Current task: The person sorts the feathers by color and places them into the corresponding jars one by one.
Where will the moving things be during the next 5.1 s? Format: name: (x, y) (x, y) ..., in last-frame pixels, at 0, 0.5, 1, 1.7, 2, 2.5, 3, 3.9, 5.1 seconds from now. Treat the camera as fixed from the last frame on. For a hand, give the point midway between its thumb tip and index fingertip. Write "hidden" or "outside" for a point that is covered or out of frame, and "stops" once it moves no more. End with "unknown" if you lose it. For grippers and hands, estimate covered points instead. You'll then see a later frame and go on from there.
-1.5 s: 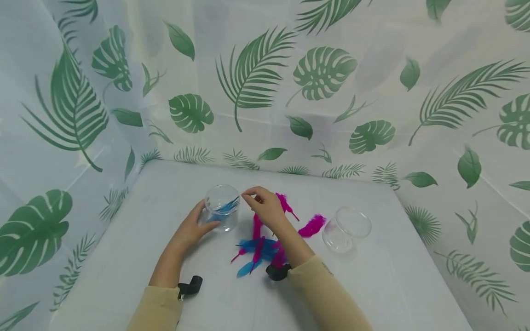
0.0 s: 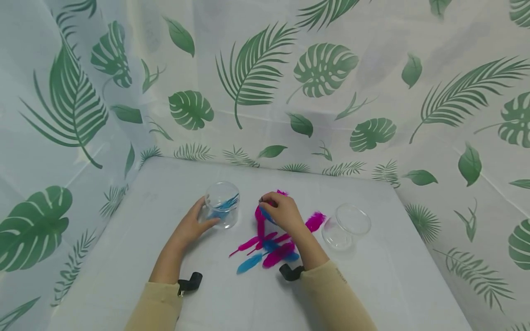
fluffy blue feather: (267, 214) (268, 205) (262, 194) (247, 183) (242, 180) (224, 199) (229, 198) stops
narrow blue feather: (249, 264) (249, 264) (249, 264) (249, 264) (249, 264) (249, 264) (249, 264) (247, 261) (263, 231)
right hand: (269, 203) (279, 183) (284, 178) (269, 170) (269, 168) (245, 188) (268, 180) (256, 257) (264, 215)

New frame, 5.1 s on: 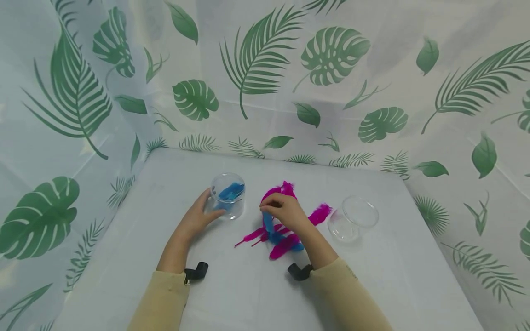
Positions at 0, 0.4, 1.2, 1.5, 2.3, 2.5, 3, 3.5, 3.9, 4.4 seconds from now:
narrow blue feather: (268, 223) (264, 197) (236, 187) (225, 188) stops
slender magenta feather: (265, 236) (265, 236) (265, 236) (265, 236) (265, 236) (267, 236) (268, 236) (277, 207) (273, 205) (270, 214)
thin long-quilled magenta feather: (289, 227) (289, 227) (289, 227) (289, 227) (289, 227) (289, 227) (281, 221) (277, 224) stops
right hand: (269, 208) (277, 181) (254, 173) (257, 179) (270, 243) (268, 245) (267, 244) (277, 201) (282, 197) (279, 230)

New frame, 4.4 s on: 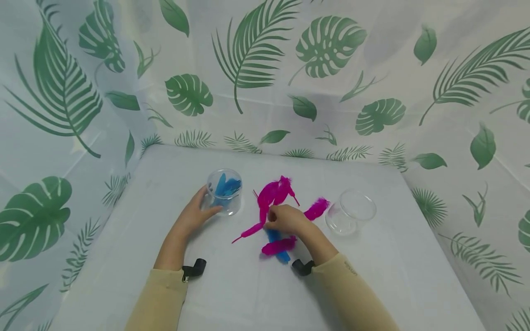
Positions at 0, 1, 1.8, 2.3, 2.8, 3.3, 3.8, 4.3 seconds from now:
long blue feather: (278, 246) (272, 198) (244, 174) (231, 187) stops
right hand: (276, 225) (296, 184) (271, 160) (249, 175) (263, 171) (380, 184) (378, 204) (371, 208)

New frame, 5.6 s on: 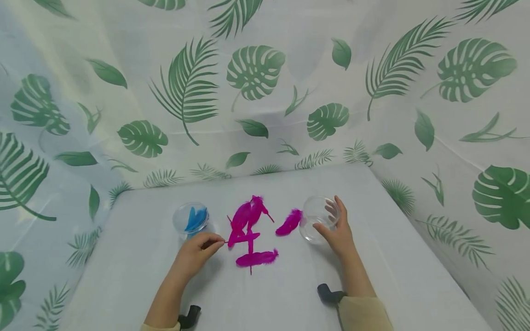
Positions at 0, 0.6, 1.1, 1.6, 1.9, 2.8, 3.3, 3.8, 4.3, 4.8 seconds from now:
small narrow magenta feather: (245, 238) (303, 197) (319, 209) (323, 216) (323, 217) (310, 225) stops
left hand: (235, 242) (293, 197) (316, 203) (322, 209) (322, 209) (251, 206) (238, 210) (237, 214) (240, 218) (239, 222)

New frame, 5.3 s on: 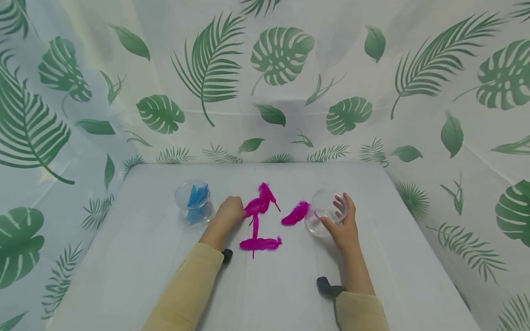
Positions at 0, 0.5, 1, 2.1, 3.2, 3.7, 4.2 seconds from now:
slender magenta feather: hidden hidden (246, 220) (302, 183) (317, 211) stops
broad oval magenta feather: (253, 208) (253, 208) (245, 209) (241, 214) stops
left hand: (251, 212) (255, 210) (258, 201) (299, 169) (314, 186) (269, 204) (266, 214)

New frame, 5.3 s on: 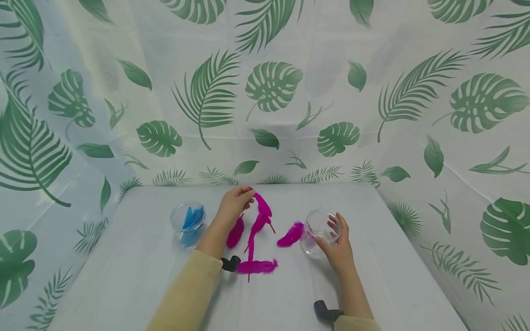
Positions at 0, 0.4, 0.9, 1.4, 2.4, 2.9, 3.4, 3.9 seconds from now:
slender magenta feather: (262, 203) (281, 196) (312, 210) (318, 223) (315, 233) stops
left hand: (264, 191) (279, 184) (311, 197) (321, 213) (251, 207) (249, 219) stops

